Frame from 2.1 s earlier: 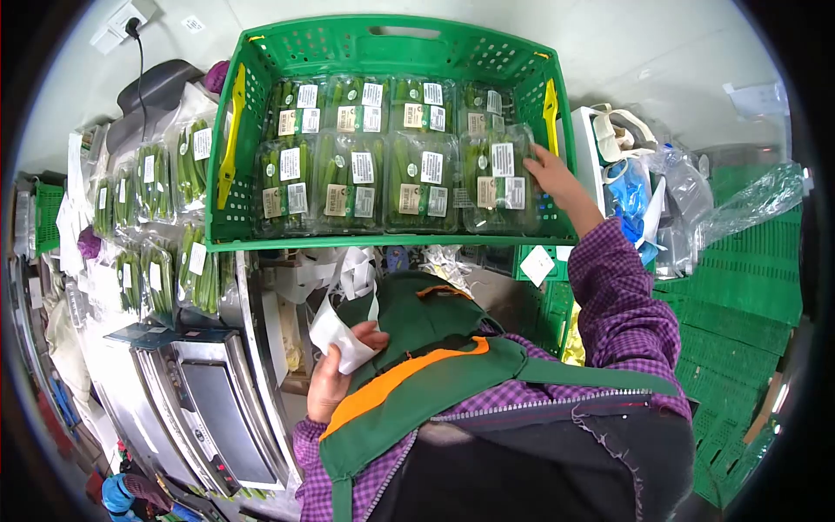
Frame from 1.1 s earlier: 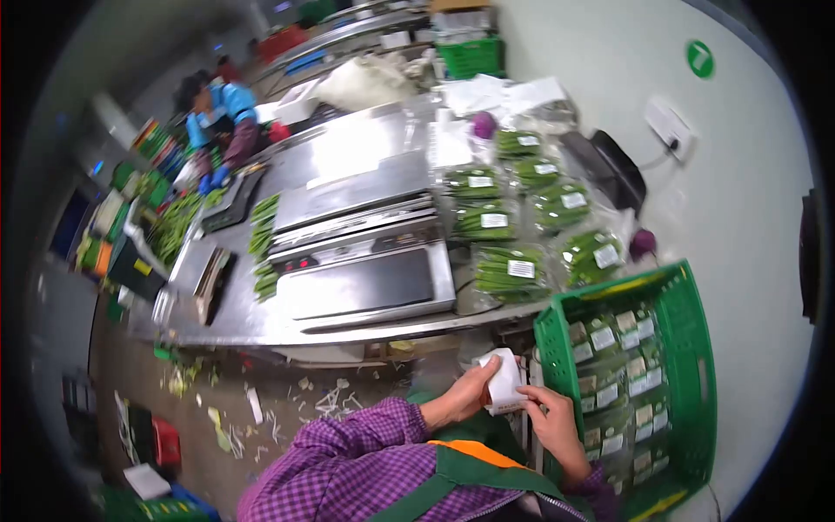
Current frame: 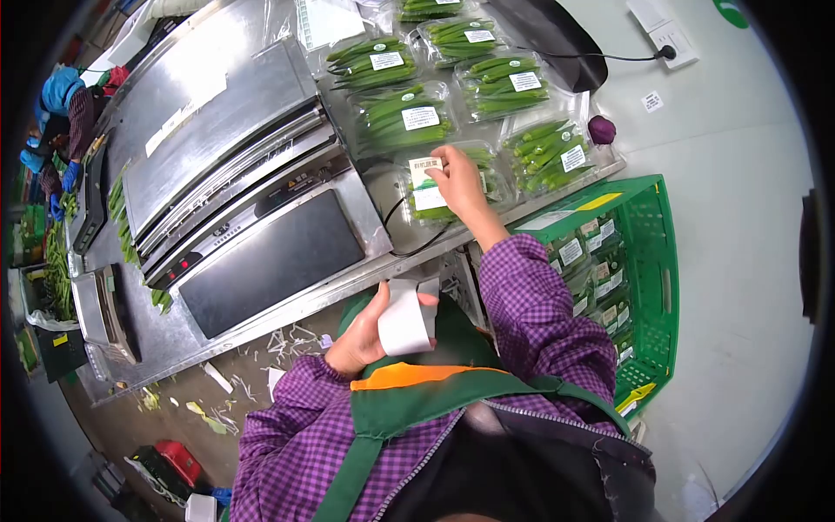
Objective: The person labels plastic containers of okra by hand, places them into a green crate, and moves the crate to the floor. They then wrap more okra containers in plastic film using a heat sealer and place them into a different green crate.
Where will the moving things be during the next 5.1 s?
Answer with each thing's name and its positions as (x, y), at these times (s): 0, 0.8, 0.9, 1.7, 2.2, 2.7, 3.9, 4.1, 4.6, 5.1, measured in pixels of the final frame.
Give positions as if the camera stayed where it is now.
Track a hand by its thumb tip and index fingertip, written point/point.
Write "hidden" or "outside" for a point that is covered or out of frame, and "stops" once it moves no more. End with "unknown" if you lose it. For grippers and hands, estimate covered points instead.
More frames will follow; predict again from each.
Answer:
white label backing strip: (406, 317) (403, 275) (399, 275) (350, 286) (365, 284) (371, 262) (358, 255) (355, 277) (334, 265) (390, 266)
green and white product label: hidden hidden (412, 298) (403, 141) (376, 122) stops
green and white product label: hidden hidden hidden hidden hidden (390, 279) (395, 164) (396, 145) (350, 68) (351, 66)
left hand: (390, 287)/(427, 301) (386, 252)/(411, 254) (378, 250)/(405, 251) (301, 247)/(330, 246) (384, 298)/(406, 298) (346, 241)/(382, 239) (335, 241)/(361, 240) (301, 251)/(327, 247) (307, 266)/(365, 262) (370, 244)/(397, 248)
right hand: (432, 170)/(438, 155) (430, 291)/(422, 276) (426, 291)/(415, 276) (402, 112)/(401, 108) (381, 127)/(374, 105) (409, 275)/(387, 255) (392, 251)/(382, 244) (403, 117)/(398, 111) (350, 63)/(352, 46) (421, 273)/(402, 257)

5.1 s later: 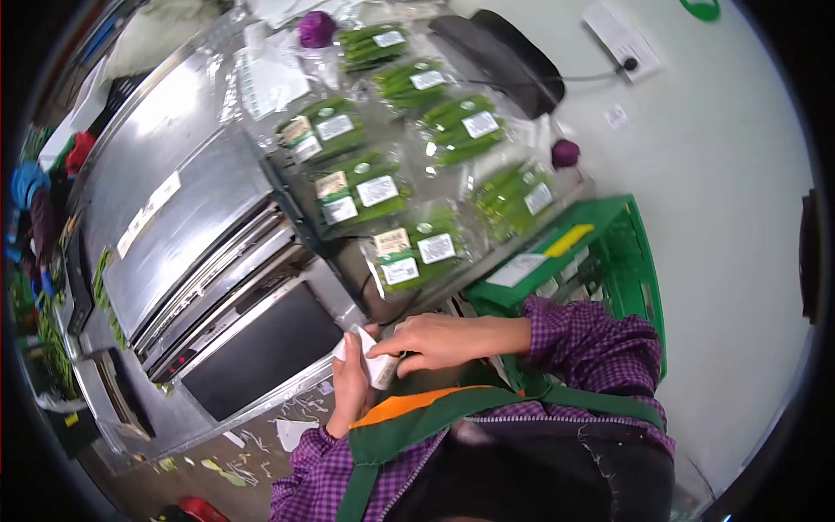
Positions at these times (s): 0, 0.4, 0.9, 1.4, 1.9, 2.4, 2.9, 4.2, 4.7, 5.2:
white label backing strip: (370, 356) (396, 327) (424, 373) (418, 344) (413, 336) (382, 360) (373, 364) (307, 341) (312, 358) (312, 358)
green and white product label: (386, 371) (464, 306) (503, 205) (502, 205) (502, 205) (502, 205) (502, 205) (502, 205) (502, 205) (495, 213)
green and white product label: hidden hidden hidden (423, 355) (428, 354) (444, 192) (438, 127) stops
left hand: (349, 335)/(375, 332) (349, 322)/(371, 314) (409, 363)/(442, 364) (400, 327)/(418, 322) (398, 322)/(419, 321) (340, 328)/(366, 329) (379, 376)/(400, 370) (323, 341)/(327, 335) (277, 362)/(274, 361) (404, 134)/(398, 113)
right hand: (399, 364)/(380, 351) (498, 297)/(491, 289) (507, 200)/(506, 182) (463, 334)/(444, 308) (444, 351)/(433, 340) (449, 164)/(447, 159) (441, 123)/(442, 103) (386, 82)/(390, 64) (472, 101)/(479, 83) (523, 176)/(535, 171)

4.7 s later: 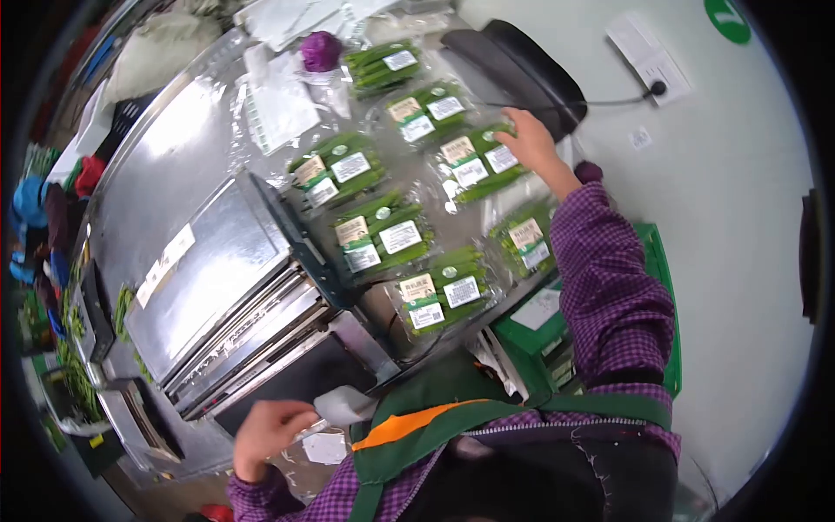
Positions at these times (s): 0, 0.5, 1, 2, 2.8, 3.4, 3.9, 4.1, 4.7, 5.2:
clear okra container: (444, 292) (444, 292) (444, 292) (444, 292) (444, 292) (444, 291) (468, 302) (622, 341) (594, 274) (602, 280)
clear okra container: (335, 171) hidden hidden hidden hidden (337, 167) (350, 174) (350, 138) (571, 282) (616, 340)
clear okra container: (528, 239) (541, 245) (638, 299) (628, 321) (611, 301) stops
clear okra container: (480, 161) (480, 161) (514, 173) (593, 210) (623, 357) (633, 367) (644, 377) stops
green and white product label: (421, 301) (421, 301) (421, 301) (421, 301) (420, 300) (419, 300) (439, 320) (593, 373) (578, 286) (585, 291)
green and white product label: (314, 180) hidden hidden hidden hidden (309, 182) (321, 188) (327, 163) (554, 307) (612, 361)
green and white product label: (530, 243) (520, 252) (632, 314) (651, 325) (654, 319) hidden hidden hidden hidden hidden
green and white product label: (463, 161) (463, 161) (492, 168) (559, 190) (629, 350) stops
left hand: (315, 419)/(310, 415) (426, 177)/(418, 151) (398, 143)/(394, 117) (570, 190)/(563, 169) (563, 387)/(570, 378) (331, 142)/(315, 124) (344, 164)/(328, 159) (340, 134)/(320, 131) (585, 273)/(568, 270) (629, 364)/(617, 341)
right hand: (495, 135)/(501, 113) (548, 213)/(559, 204) (674, 280)/(672, 263) (650, 336)/(643, 317) (627, 388)/(618, 388) (492, 280)/(509, 278) (525, 300)/(526, 284) (676, 332)/(679, 303) (618, 275)/(617, 276) (643, 353)/(633, 336)

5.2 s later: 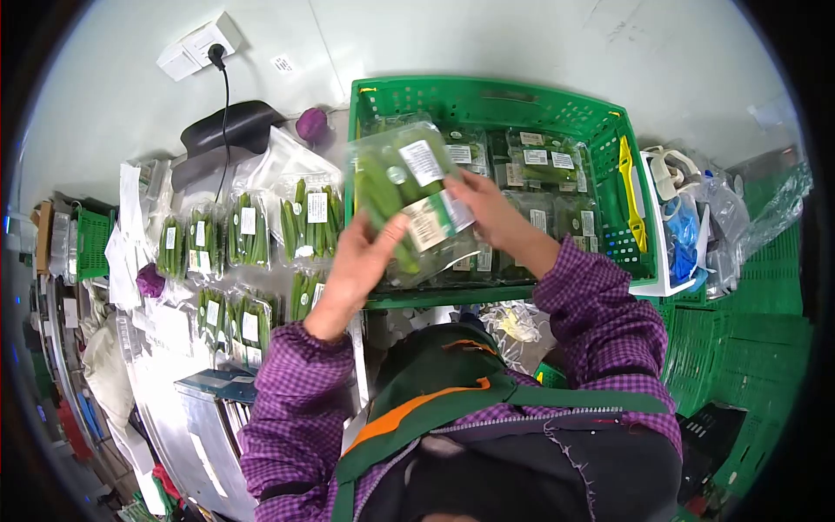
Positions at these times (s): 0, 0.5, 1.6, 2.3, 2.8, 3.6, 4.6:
clear okra container: (252, 329) (252, 329) (256, 332) (185, 282) (475, 117) (543, 160) (542, 158)
clear okra container: (414, 200) (468, 158) hidden hidden hidden (466, 152) (466, 152)
clear okra container: (201, 241) (201, 241) (201, 241) (201, 241) (201, 241) (201, 244) (394, 139)
green and white product label: (247, 354) (247, 354) (249, 355) (186, 313) (489, 144) (550, 179) (549, 172)
green and white product label: (437, 217) (475, 168) hidden hidden hidden (480, 171) (480, 171)
green and white product label: (200, 261) (200, 261) (200, 261) (200, 261) (200, 261) (199, 261) (381, 181)
left hand: (404, 219)/(395, 208) (388, 295)/(389, 272) (228, 327)/(227, 324) (152, 286)/(154, 272) (190, 364)/(188, 345) (200, 272)/(204, 279) (402, 233)/(402, 219)
right hand: (450, 171)/(432, 171) (488, 151)/(488, 151) (259, 288)/(267, 274) (196, 258)/(203, 250) (505, 110)/(501, 99) (566, 153)/(563, 153) (453, 165)/(450, 134)

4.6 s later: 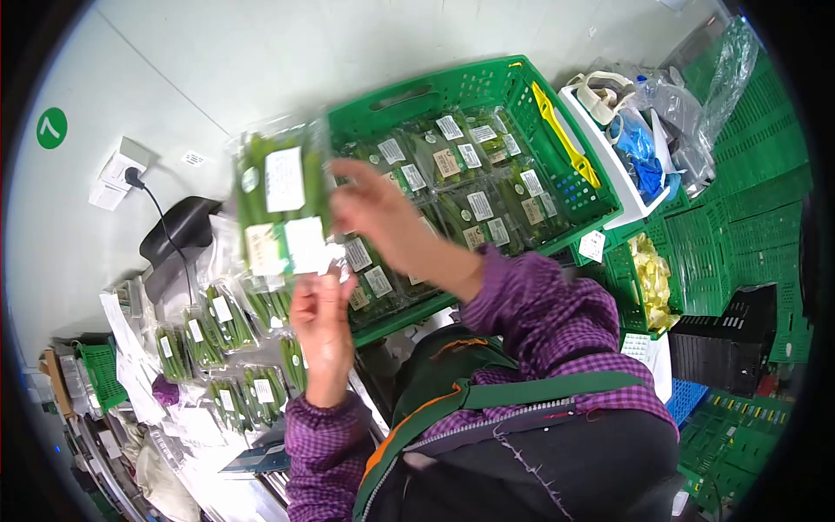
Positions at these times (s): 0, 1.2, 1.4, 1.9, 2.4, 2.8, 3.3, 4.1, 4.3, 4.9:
white label backing strip: hidden hidden hidden hidden hidden hidden (366, 482) (337, 450) (352, 402) (386, 423)
clear okra container: (284, 202) (289, 176) (306, 172) (341, 168) (397, 167) (512, 122) (457, 141) (445, 158) stops
green and white product label: (286, 247) hidden hidden hidden (427, 197) (517, 139) (454, 161) stops
green and white product label: hidden hidden hidden hidden hidden hidden hidden (376, 417) (395, 384) (403, 402)
left hand: (326, 283)/(323, 269) (302, 201)/(278, 179) (314, 206)/(296, 177) (353, 211)/(341, 168) (364, 228)/(348, 201) (348, 456)/(355, 451) (391, 483)/(398, 475) (342, 463)/(345, 453) (362, 460)/(360, 449) (362, 424)/(373, 403)
right hand: (339, 205)/(331, 174) (325, 199)/(322, 165) (351, 171)/(355, 145) (389, 148)/(381, 150) (429, 156)/(422, 141) (518, 110)/(529, 97) (456, 115)/(451, 101) (385, 424)/(375, 421) (390, 394)/(382, 392) (399, 410)/(372, 411)

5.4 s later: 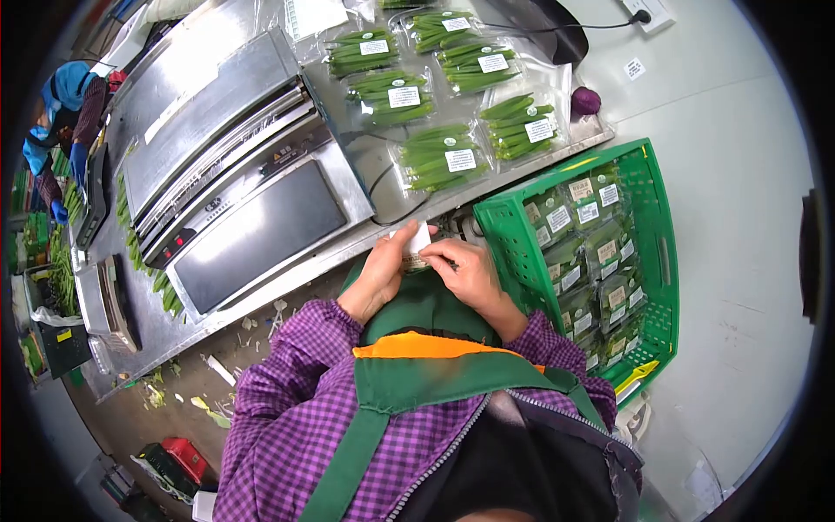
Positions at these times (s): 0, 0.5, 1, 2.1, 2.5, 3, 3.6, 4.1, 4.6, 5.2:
white label backing strip: (415, 243) (380, 248) (371, 238) (342, 227) (355, 241) (362, 204) (337, 214) (362, 234) (421, 222) (404, 227)
green and white product label: (416, 258) (439, 173) (423, 161) stops
green and white product label: hidden hidden hidden hidden hidden (379, 229) (342, 48) stops
green and white product label: hidden hidden hidden hidden hidden hidden hidden hidden (436, 243) (516, 140)
left hand: (413, 223)/(430, 231) (362, 211)/(393, 230) (368, 221)/(387, 230) (331, 195)/(376, 221) (355, 242)/(378, 249) (337, 184)/(371, 188) (319, 188)/(351, 201) (358, 232)/(379, 242) (393, 201)/(420, 205) (355, 202)/(376, 200)
right hand: (430, 259)/(428, 249) (439, 143)/(443, 139) (419, 171)/(422, 147) (363, 83)/(369, 75) (375, 108)/(368, 85) (385, 209)/(375, 203) (338, 39)/(343, 30) (348, 61)/(348, 43) (448, 238)/(431, 217) (520, 117)/(517, 114)

